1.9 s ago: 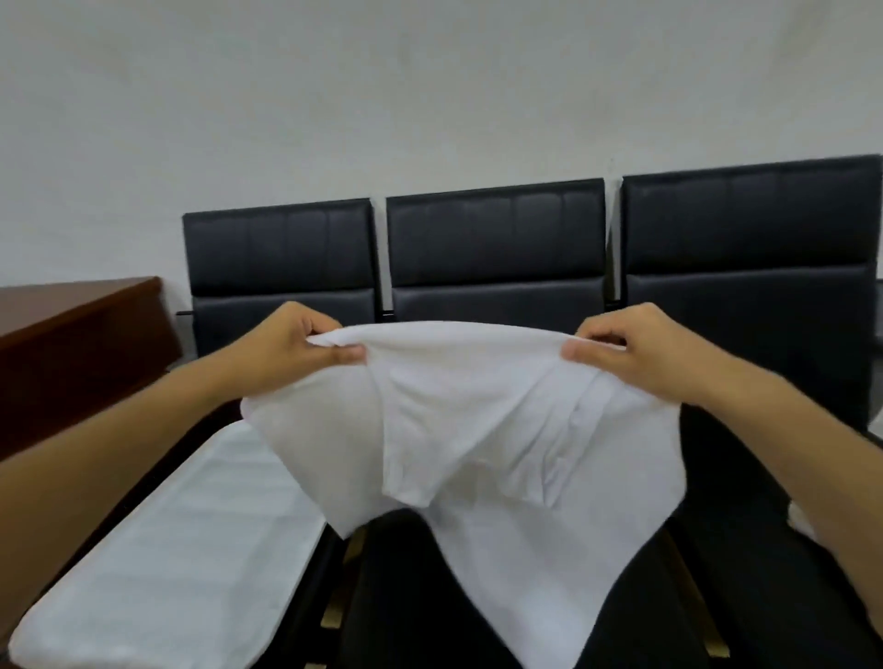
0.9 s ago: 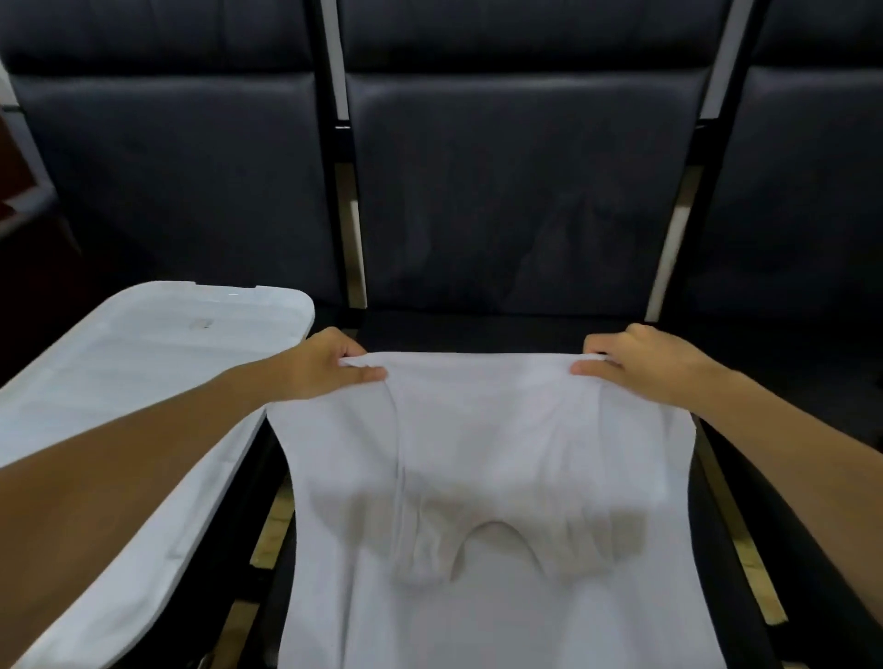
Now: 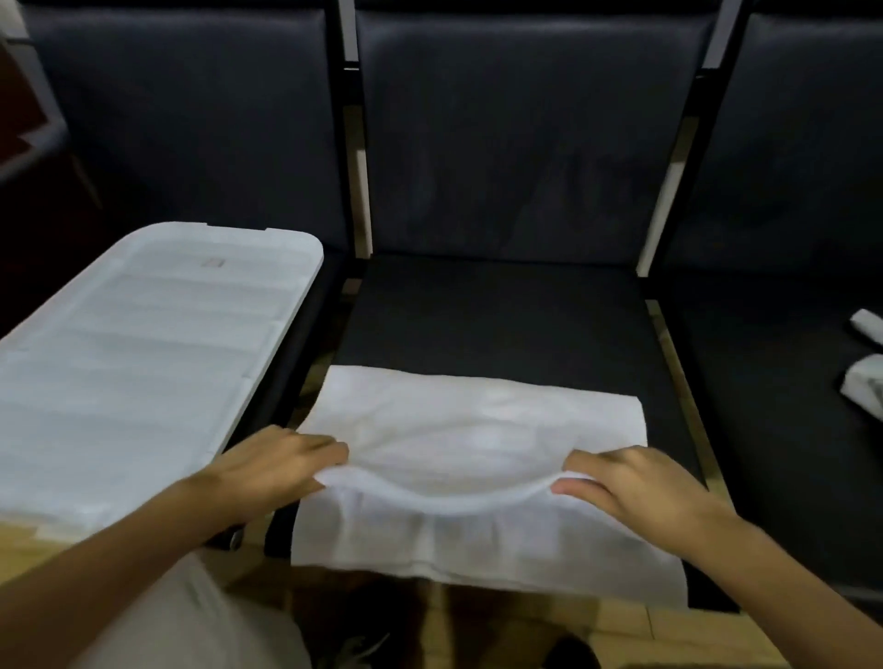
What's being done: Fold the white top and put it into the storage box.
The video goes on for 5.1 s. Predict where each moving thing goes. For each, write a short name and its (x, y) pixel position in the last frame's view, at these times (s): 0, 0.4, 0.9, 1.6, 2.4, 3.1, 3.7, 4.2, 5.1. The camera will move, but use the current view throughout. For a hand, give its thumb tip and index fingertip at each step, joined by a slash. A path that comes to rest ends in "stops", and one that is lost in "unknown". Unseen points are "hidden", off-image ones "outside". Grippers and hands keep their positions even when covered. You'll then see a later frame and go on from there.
white tank top: (476, 476) (481, 492) (490, 501) (540, 504) (453, 514) (435, 495) outside outside hidden
left hand: (321, 481)/(327, 473) (369, 575)/(345, 546) (368, 577)/(332, 566) (619, 411)/(634, 396) (330, 396)/(361, 404) (378, 423)/(379, 416) outside outside (565, 426)/(559, 426)
right hand: (562, 492)/(557, 477) (561, 567)/(607, 564) (590, 584)/(622, 594) (649, 492)/(658, 481) (483, 475)/(471, 475) (467, 465)/(465, 455) outside outside (547, 356)/(525, 391)

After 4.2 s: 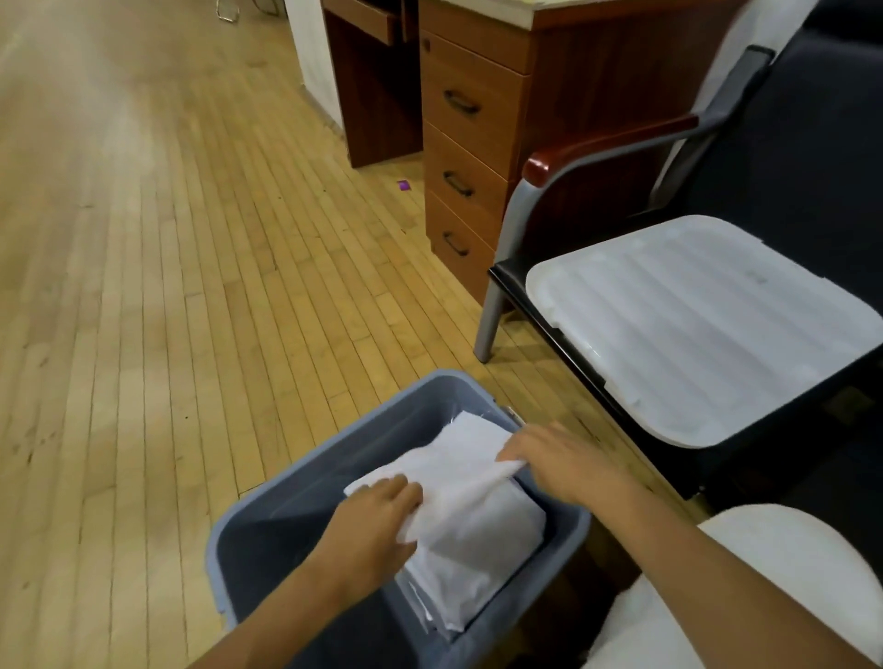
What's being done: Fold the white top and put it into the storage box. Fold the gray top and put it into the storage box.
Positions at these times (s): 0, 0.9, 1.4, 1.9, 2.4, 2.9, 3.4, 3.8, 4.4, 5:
left hand: (419, 549)/(419, 517) outside unknown
right hand: (544, 461)/(523, 479) outside outside unknown

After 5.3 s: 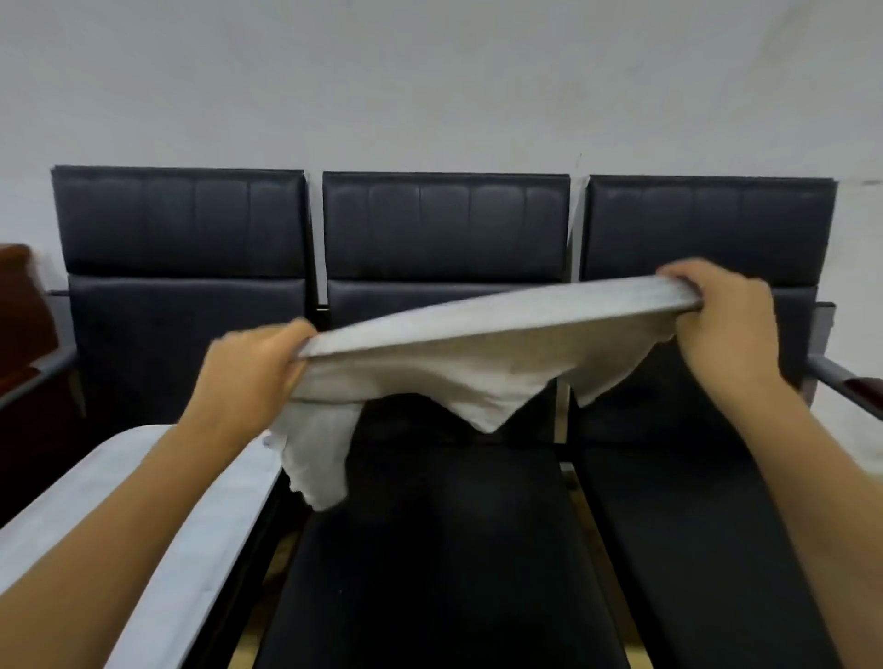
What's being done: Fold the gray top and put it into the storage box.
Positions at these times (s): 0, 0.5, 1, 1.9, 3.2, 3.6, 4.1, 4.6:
gray tank top: (476, 352) (406, 627) outside (415, 615) (442, 632) (457, 574) (531, 588) (556, 594)
left hand: (303, 355)/(305, 349) (291, 600)/(301, 600) (413, 591)/(408, 627) (365, 591)/(357, 618) outside (567, 571)/(568, 558) (597, 522)/(585, 528) (607, 550)/(602, 553)
right hand: (696, 309)/(664, 272) outside (395, 581)/(352, 581) (462, 494)/(454, 514) (576, 627)/(574, 638) (593, 592)/(612, 617) (654, 531)/(667, 530) (734, 566)/(740, 556)

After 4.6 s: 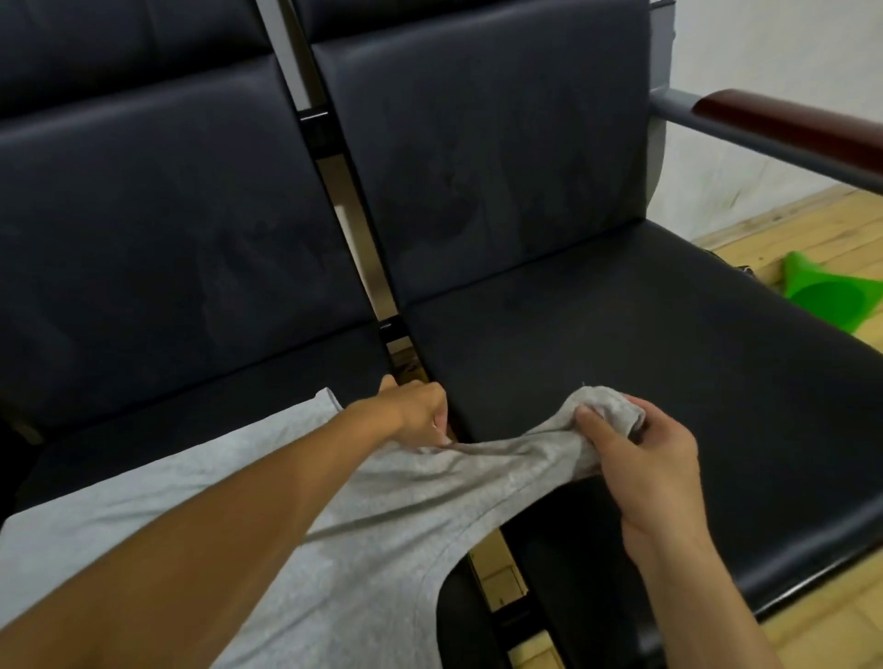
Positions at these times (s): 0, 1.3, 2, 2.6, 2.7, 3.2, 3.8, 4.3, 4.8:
gray tank top: (345, 559) (214, 607) (281, 574) hidden hidden hidden (69, 627) outside (181, 667)
left hand: (447, 436)/(443, 441) (195, 457)/(240, 467) (363, 375)/(362, 371) unknown
right hand: (581, 409)/(588, 392) (304, 548)/(305, 574) (446, 468)/(469, 493) unknown

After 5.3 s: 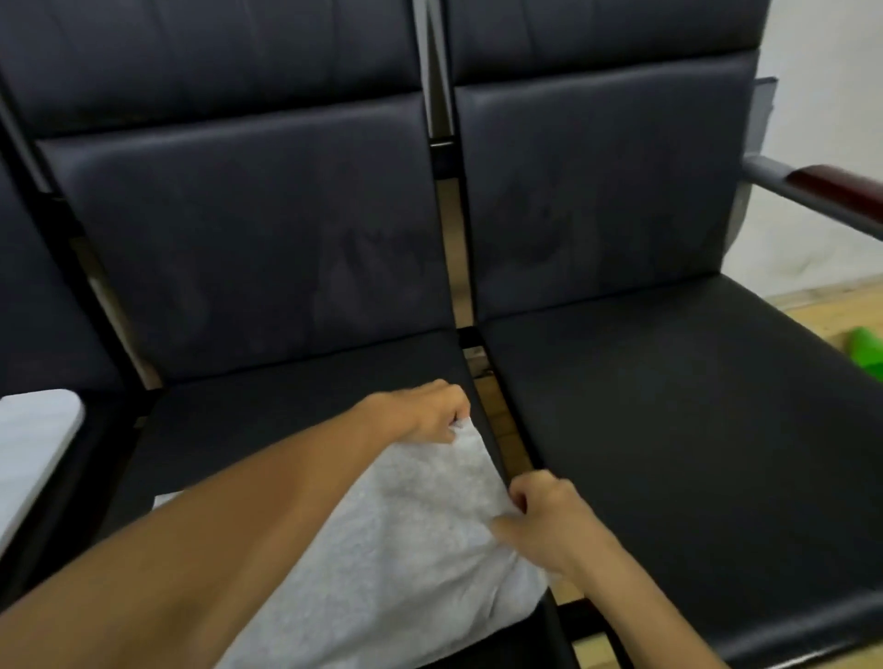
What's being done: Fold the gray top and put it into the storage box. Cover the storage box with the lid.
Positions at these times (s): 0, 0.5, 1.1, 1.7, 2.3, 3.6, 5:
gray tank top: (407, 552) (268, 610) (283, 635) outside hidden hidden hidden
white plastic box lid: (28, 448) (28, 448) (28, 448) (28, 448) (28, 448) outside hidden
left hand: (447, 430)/(450, 430) (257, 413)/(267, 418) (304, 515)/(357, 484) outside unknown
right hand: (496, 514)/(519, 516) (288, 541)/(305, 540) (327, 592)/(357, 494) outside unknown

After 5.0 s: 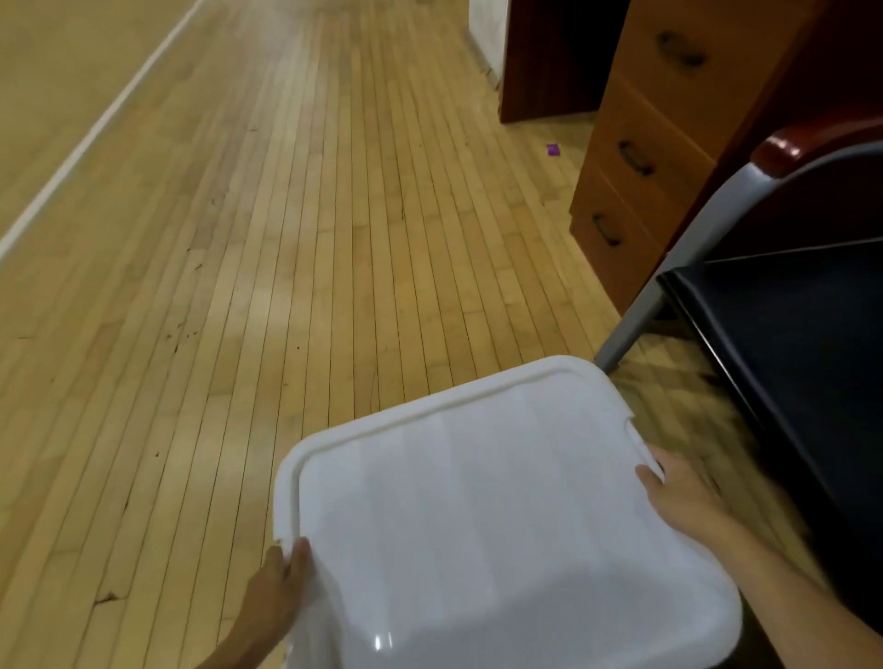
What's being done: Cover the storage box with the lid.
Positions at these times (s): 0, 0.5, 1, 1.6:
white plastic box lid: (490, 538) (498, 560) stops
left hand: (305, 539)/(301, 558) (323, 571)/(313, 596) (337, 571)/(300, 571) (342, 546)/(335, 589)
right hand: (640, 468)/(641, 445) (644, 486)/(644, 464) (634, 484)/(645, 472) (639, 474)/(657, 468)

